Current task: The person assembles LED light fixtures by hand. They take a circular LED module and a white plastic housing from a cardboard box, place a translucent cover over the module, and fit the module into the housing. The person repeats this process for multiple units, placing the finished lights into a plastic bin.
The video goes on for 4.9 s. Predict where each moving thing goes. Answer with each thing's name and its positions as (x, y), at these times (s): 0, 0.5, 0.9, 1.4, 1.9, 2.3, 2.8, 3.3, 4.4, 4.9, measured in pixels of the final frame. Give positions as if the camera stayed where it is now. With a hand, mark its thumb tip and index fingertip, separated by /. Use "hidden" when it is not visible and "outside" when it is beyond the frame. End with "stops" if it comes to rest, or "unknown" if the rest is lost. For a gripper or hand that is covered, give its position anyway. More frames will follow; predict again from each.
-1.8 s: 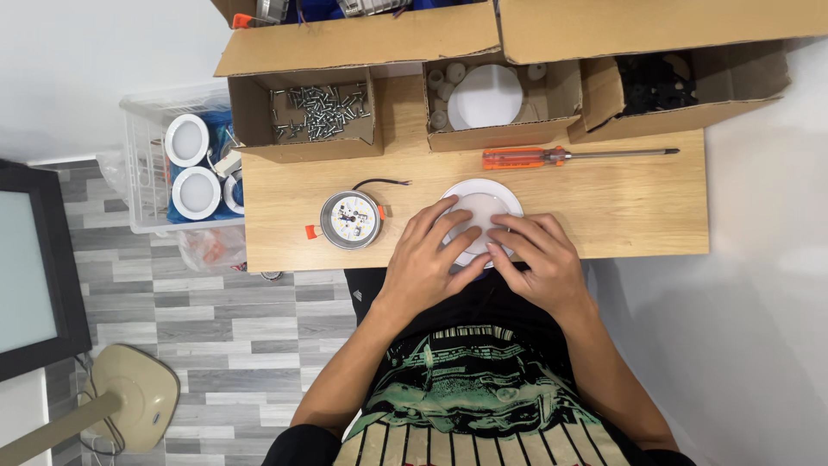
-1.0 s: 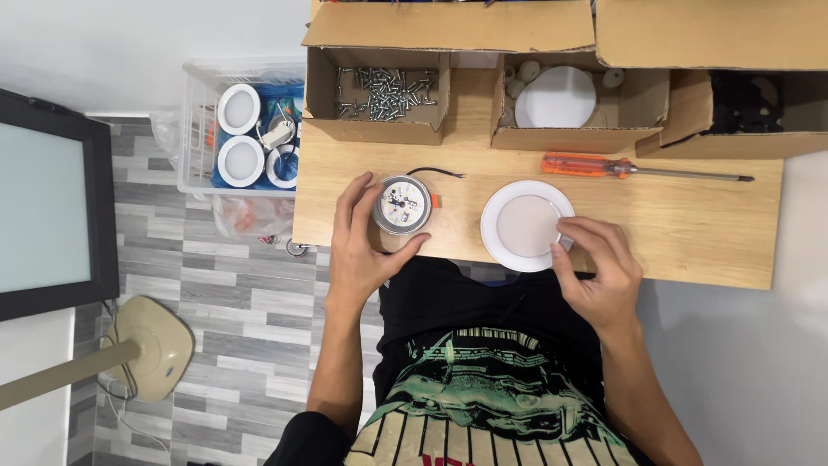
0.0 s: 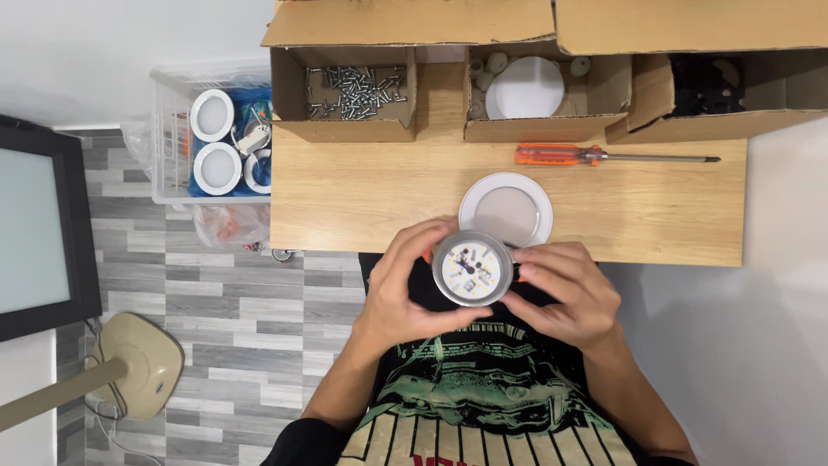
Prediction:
round metal LED module with orange clips: (471, 268) (498, 258) (505, 234) (508, 225) (508, 219) (508, 219) (508, 219) (507, 221) (505, 228) (509, 231)
left hand: (489, 306)/(445, 228) (483, 273)/(468, 227) (498, 246)/(483, 208) (496, 226)/(495, 196) (497, 222)/(498, 195) (496, 219)/(496, 193) (496, 218)/(497, 194) (496, 219)/(497, 196) (509, 266)/(530, 193) (515, 254)/(531, 193)
right hand: (495, 284)/(517, 272) (522, 277)/(542, 233) (536, 235)/(548, 222) (527, 224)/(530, 203) (524, 213)/(524, 191) (522, 214)/(522, 190) (523, 213)/(522, 192) (524, 219)/(524, 194) (517, 222)/(523, 205) (517, 221)/(524, 208)

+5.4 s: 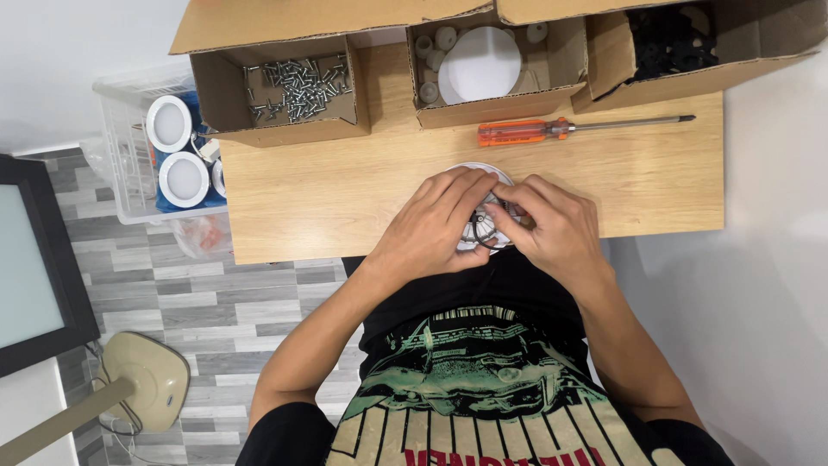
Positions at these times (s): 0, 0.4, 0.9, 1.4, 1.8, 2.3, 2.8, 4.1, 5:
round metal LED module with orange clips: (483, 217) (486, 216) (484, 219) (479, 268) (476, 274) (484, 278) (494, 273) (484, 264) hidden
white round housing with translucent cover: (480, 208) (483, 208) (484, 212) (506, 269) (498, 274) (504, 279) (514, 271) (500, 268) (458, 257)
left hand: (488, 240)/(495, 178) (504, 233)/(491, 175) (506, 233)/(499, 190) (512, 296)/(503, 227) (485, 291)/(500, 228) (488, 303)/(508, 233) (501, 298)/(505, 250) (473, 298)/(479, 242) (415, 267)/(421, 247)
right hand: (489, 204)/(493, 194) (489, 207)/(496, 193) (492, 214)/(513, 190) (466, 337)/(523, 227) (464, 340)/(518, 230) (478, 350)/(522, 238) (509, 323)/(531, 213) (467, 333)/(518, 214) (499, 267)/(498, 233)

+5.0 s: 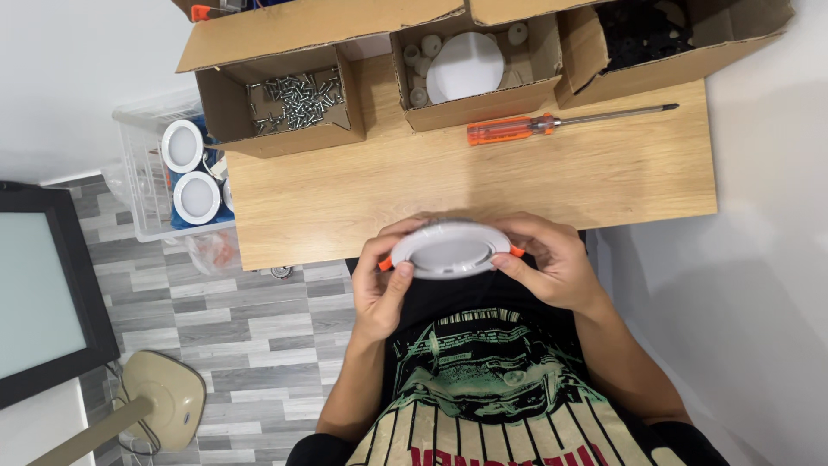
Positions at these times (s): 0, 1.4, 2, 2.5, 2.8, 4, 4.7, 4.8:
white round housing with translucent cover: (450, 250) (188, 226) (169, 192) (192, 201) (199, 202) (169, 215) stops
left hand: (406, 259)/(413, 239) (131, 255)/(141, 233) (171, 204)/(177, 207) (204, 209)/(198, 201) (202, 203)/(204, 200) outside outside outside
right hand: (489, 256)/(487, 222) (482, 213)/(481, 198) (480, 196)/(484, 199) (502, 192)/(507, 191) (499, 193)/(505, 192) (470, 211)/(475, 210) stops

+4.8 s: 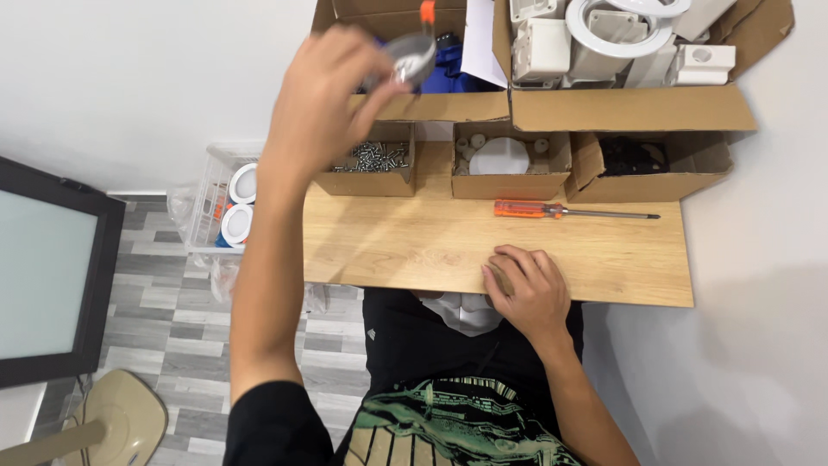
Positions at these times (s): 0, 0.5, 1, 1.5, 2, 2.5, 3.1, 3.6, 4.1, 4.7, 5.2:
round metal LED module with orange clips: (404, 62) (396, 253) (397, 255) (389, 248) stops
white plastic housing ring: (647, 4) (647, 4) (647, 4) outside outside (501, 252) (486, 261) (487, 267) (486, 271) (490, 262) (494, 260)
translucent white cover disc: (499, 158) (499, 158) (499, 158) (499, 158) (499, 158) (499, 158) (499, 158) (499, 158) (492, 164) (490, 157) (536, 178)
left hand: (408, 88)/(384, 85) (399, 280)/(393, 276) (398, 276)/(395, 278) (391, 272)/(388, 271) (399, 289)/(382, 274) (496, 319)/(480, 265) (500, 310)/(470, 238) (502, 314)/(469, 241) (501, 313)/(470, 243) (504, 310)/(474, 243) (507, 307)/(472, 240)
right hand: (487, 261)/(492, 261) (485, 269)/(490, 266) (568, 118)/(571, 117) (604, 14)/outside outside (529, 259)/(537, 238) (519, 244)/(526, 220) (480, 162)/(485, 158) (493, 156)/(514, 147) (496, 165)/(505, 143) (535, 185)/(559, 151)

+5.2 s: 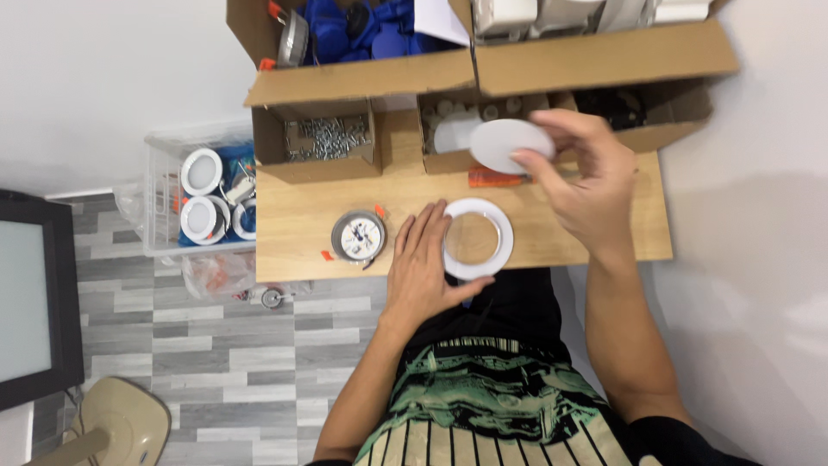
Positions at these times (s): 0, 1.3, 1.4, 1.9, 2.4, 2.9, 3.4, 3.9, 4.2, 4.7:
white plastic housing ring: (475, 239) (475, 230) (476, 230) (477, 233) (476, 231) (474, 227) (475, 229) (467, 228) (457, 227) (453, 228)
translucent white cover disc: (511, 145) (470, 227) (470, 221) (474, 214) (474, 210) (472, 209) (472, 209) (461, 210) (445, 209) (436, 212)
left hand: (492, 280)/(449, 215) (486, 258)/(460, 212) (485, 258)/(457, 212) (484, 257)/(461, 215) (484, 258)/(462, 215) (485, 258)/(471, 229) (485, 254)/(470, 239) (472, 264)/(464, 257) (409, 275)/(399, 271) (374, 253)/(347, 253)
right hand: (510, 152)/(534, 111) (499, 234)/(503, 202) (510, 225)/(512, 197) (517, 221)/(516, 199) (518, 220)/(517, 200) (488, 237)/(490, 230) (480, 248)/(489, 251) (471, 264)/(471, 255) (465, 268)/(459, 251) (469, 257)/(467, 232)

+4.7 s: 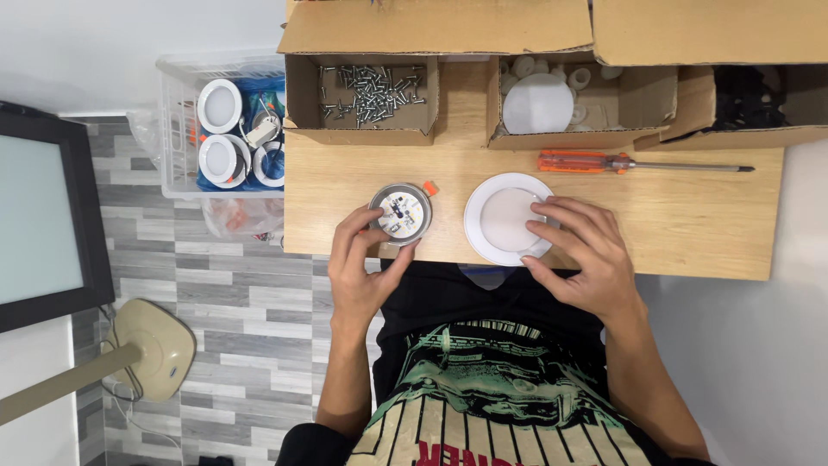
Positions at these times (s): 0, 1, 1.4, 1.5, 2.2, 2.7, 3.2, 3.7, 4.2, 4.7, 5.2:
round metal LED module with orange clips: (400, 214) (509, 267) (512, 234) (518, 231) (514, 221) (513, 219) (513, 221) (514, 218) (523, 225) (522, 225) (519, 262)
white plastic housing ring: (511, 220) (515, 218) (515, 218) (515, 218) (515, 218) (515, 218) (515, 218) (515, 218) (524, 219) (525, 220) (548, 265)
translucent white cover disc: (511, 220) (531, 206) (531, 206) (531, 206) hidden hidden hidden hidden hidden hidden hidden
left hand: (416, 237)/(387, 237) (487, 284)/(490, 233) (500, 243)/(494, 203) (508, 238)/(503, 197) (505, 217)/(507, 194) (502, 215)/(505, 194) (503, 215)/(507, 194) (501, 212)/(498, 182) (539, 247)/(544, 180) (540, 247)/(544, 193) (546, 299)/(548, 230)
right hand: (524, 253)/(526, 225) (539, 289)/(565, 243) (537, 252)/(554, 208) (528, 249)/(547, 204) (527, 217)/(529, 189) (527, 217)/(530, 191) (527, 219)/(529, 191) (525, 220)/(529, 192) (522, 220)/(532, 198) (526, 220)/(551, 203) (518, 330)/(568, 216)

